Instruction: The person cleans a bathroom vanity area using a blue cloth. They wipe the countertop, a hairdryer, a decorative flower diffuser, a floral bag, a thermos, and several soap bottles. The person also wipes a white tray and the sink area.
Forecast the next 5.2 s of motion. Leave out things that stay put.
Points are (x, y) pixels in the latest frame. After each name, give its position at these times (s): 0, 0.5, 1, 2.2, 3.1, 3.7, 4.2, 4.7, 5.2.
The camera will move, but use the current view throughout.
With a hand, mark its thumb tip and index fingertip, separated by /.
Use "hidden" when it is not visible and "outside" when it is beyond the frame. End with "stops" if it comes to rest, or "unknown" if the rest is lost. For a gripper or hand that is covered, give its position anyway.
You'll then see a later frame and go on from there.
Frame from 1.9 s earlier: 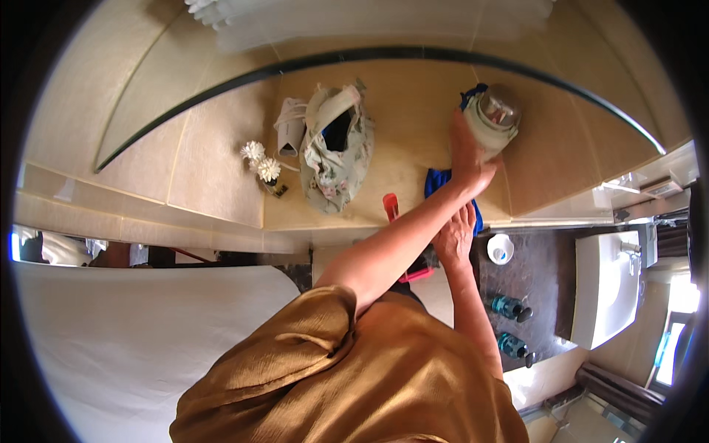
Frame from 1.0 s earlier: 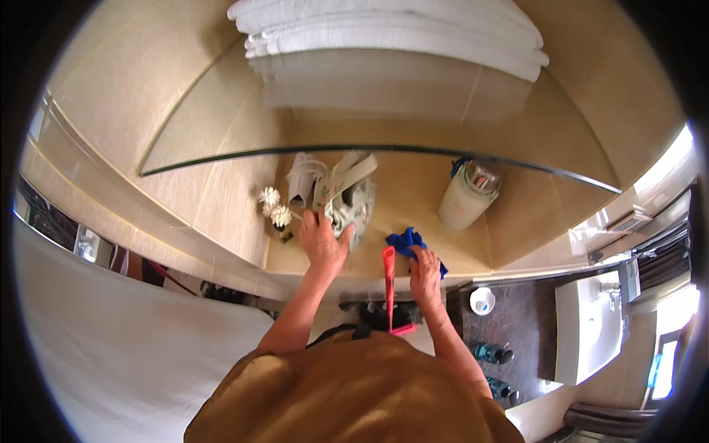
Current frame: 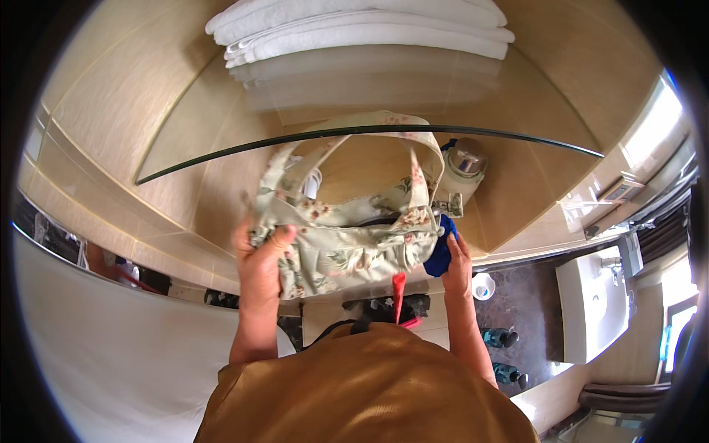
blue cleaning cloth: (441, 249) (432, 275) (469, 300) (472, 279) (426, 234) (354, 240) (352, 238) (434, 235) (429, 236)
floral fabric bag: (346, 238) (405, 210) (515, 75) hidden hidden hidden hidden (564, 75) (564, 75)
red long-handled broom: (398, 297) (398, 297) (398, 297) (398, 297) (371, 279) (274, 305) (281, 294) (339, 305) (339, 305)
left hand: (292, 224)/(279, 194) (270, 175)/(262, 133) unknown
right hand: (452, 235)/(445, 226) (445, 259)/(442, 245) (530, 282)/(556, 187) (489, 267)/(483, 256) (412, 271)/(411, 242) (350, 272)/(337, 252) (353, 270)/(337, 251) (425, 266)/(420, 243) (422, 268)/(417, 245)

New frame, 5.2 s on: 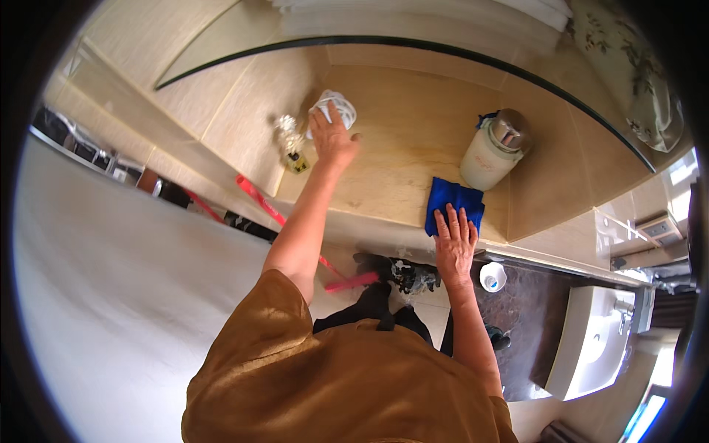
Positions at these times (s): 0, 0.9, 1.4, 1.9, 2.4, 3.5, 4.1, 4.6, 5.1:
blue cleaning cloth: (454, 205) (447, 208) (446, 202) (447, 208) (466, 316) (465, 359) (514, 382) (535, 378) (533, 366)
white hairdryer: (333, 112) (359, 107) (468, 115) hidden hidden hidden hidden hidden hidden
teal pump soap bottle: (492, 336) (492, 336) (492, 336) (492, 336) (492, 336) (492, 336) (492, 336) (501, 326) (529, 384)
left hand: (356, 136)/(327, 102) (364, 125)/(348, 87) (464, 133)/(474, 97) (413, 134)/(411, 107) (447, 270)/(447, 259) (477, 279)/(484, 260) (464, 325)/(485, 305) (492, 342)/(501, 318) (501, 395)/(536, 359)
right hand: (438, 236)/(439, 210) (425, 238)/(432, 209) (417, 236)/(429, 206) (436, 231)/(440, 216) (476, 314)/(467, 301) (474, 358)/(463, 350) (523, 390)/(522, 375) (530, 390)/(536, 373) (519, 377)/(541, 356)

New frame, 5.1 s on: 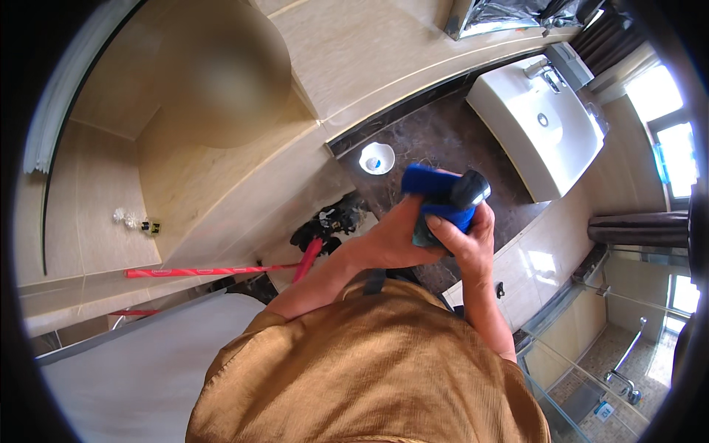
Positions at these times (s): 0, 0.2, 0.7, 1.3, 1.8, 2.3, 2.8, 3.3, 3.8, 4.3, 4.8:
blue cleaning cloth: (438, 196) (449, 212) (443, 195) (425, 202) (399, 192) (424, 221) (424, 184) (371, 206) (319, 203) (322, 211) (427, 235)
teal pump soap bottle: (441, 219) (439, 243) (427, 229) (405, 187) (374, 190) (393, 193) (406, 207) (242, 166) (209, 140) stops
left hand: (444, 255)/(447, 185) (440, 269)/(455, 207) (409, 212)/(430, 197) (384, 173)/(383, 154) (367, 150)/(382, 155) (408, 192)/(402, 179) (410, 220)/(406, 183) (271, 159)/(231, 141) (227, 132)/(200, 112) (218, 136)/(177, 132) (405, 246)/(414, 220)
right hand: (426, 221)/(442, 178) (445, 221)/(446, 184) (428, 226)/(454, 163) (390, 226)/(440, 165) (392, 216)/(415, 160) (439, 186)/(406, 181) (412, 186)/(397, 184) (376, 199)/(367, 183) (325, 191)/(322, 178) (339, 204)/(333, 191) (459, 236)/(441, 218)

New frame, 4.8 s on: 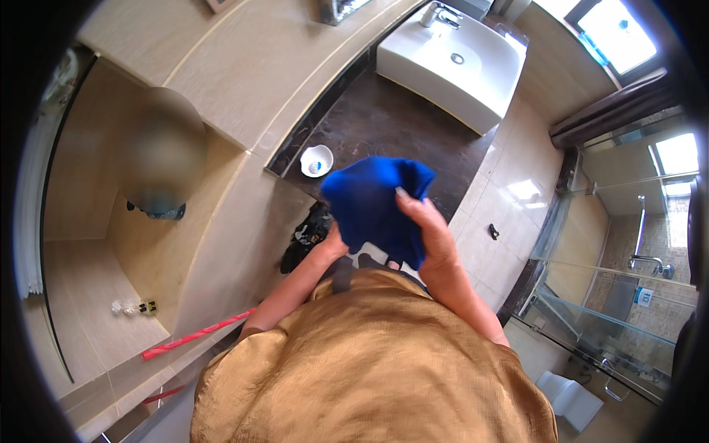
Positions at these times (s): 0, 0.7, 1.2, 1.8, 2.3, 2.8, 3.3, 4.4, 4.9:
blue cleaning cloth: (377, 205) (484, 204) (445, 226) (422, 202) (401, 196) (393, 192) (393, 183) (375, 199) (278, 218)
teal pump soap bottle: (422, 199) (422, 190) (458, 196) (430, 190) (364, 200) (357, 205) (369, 170) (315, 180) (308, 227)
left hand: (376, 228)/(375, 201) (428, 205)/(412, 178) (443, 217)/(443, 179) (397, 202)/(401, 172) (320, 159)/(387, 154) (331, 167)/(374, 158) (341, 177)/(384, 182) (327, 188)/(310, 151) (348, 232)/(313, 193)
right hand: (405, 193)/(385, 185) (494, 198)/(481, 187) (463, 237)/(459, 164) (457, 193)/(456, 141) (416, 173)/(403, 133) (352, 224)/(373, 150) (345, 218)/(381, 134) (370, 168)/(350, 156) (314, 201)/(298, 188)

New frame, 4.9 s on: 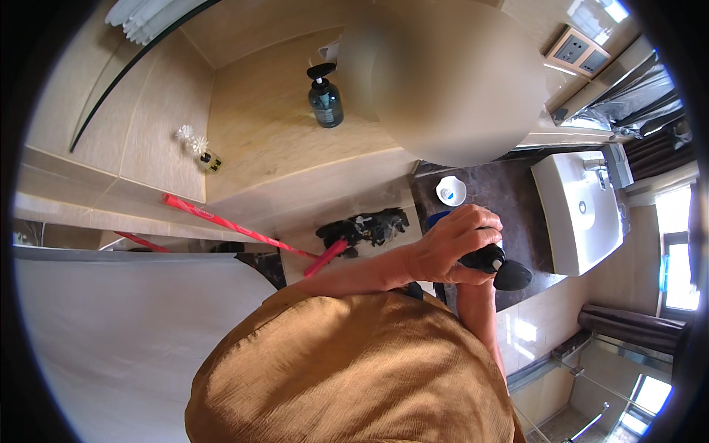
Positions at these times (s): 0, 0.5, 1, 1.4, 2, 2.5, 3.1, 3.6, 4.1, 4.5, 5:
blue cleaning cloth: (438, 219) (397, 206) (374, 180) (383, 155) (348, 144) (303, 153) (335, 154) (333, 167) (187, 50) (210, 18) (237, 1)
teal pump soap bottle: (325, 101) (325, 101) (325, 101) (325, 101) (319, 93) (265, 105) (305, 123) (298, 126) (121, 4) outside outside
teal pump soap bottle: (479, 255) (357, 143) (335, 115) (337, 114) (301, 112) (252, 128) (275, 140) (250, 157) hidden (110, 36) (124, 18)
left hand: (489, 278)/(499, 237) (395, 160)/(368, 129) (363, 126)/(325, 102) (366, 131)/(311, 104) (331, 139)/(301, 94) (284, 153)/(254, 110) (300, 170)/(289, 128) (293, 192)/(278, 140) unknown
right hand: (481, 237)/(470, 214) (407, 185)/(396, 183) (375, 164)/(369, 165) (383, 153)/(386, 120) (336, 136)/(333, 94) (294, 149)/(290, 110) (323, 151)/(321, 110) (315, 169)/(324, 116) unknown

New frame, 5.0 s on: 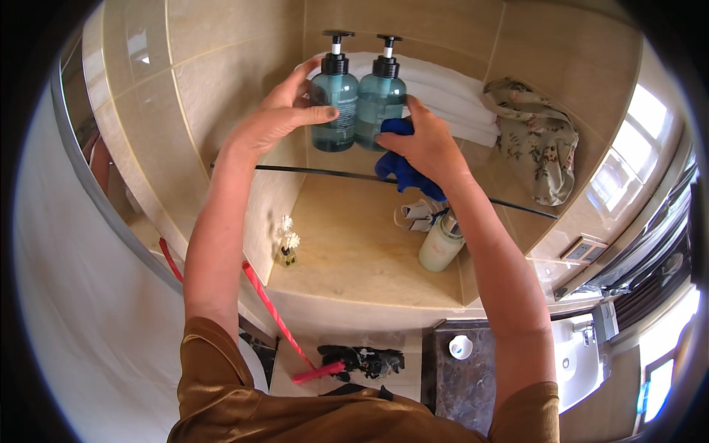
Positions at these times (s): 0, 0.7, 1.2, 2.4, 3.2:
blue cleaning cloth: (403, 164) (327, 145) (276, 144) (421, 372) outside
teal pump soap bottle: (380, 102) (296, 96) (273, 81) (310, 108) (310, 108)
teal pump soap bottle: (333, 105) (253, 102) (244, 94) (261, 113) (261, 113)
left hand: (337, 111)/(324, 70) (251, 115)/(234, 80) (242, 117)/(229, 77) (253, 182)/(238, 164) outside
right hand: (381, 137)/(398, 105) (297, 130)/(316, 96) (271, 128)/(295, 105) (422, 354)/(427, 344) outside

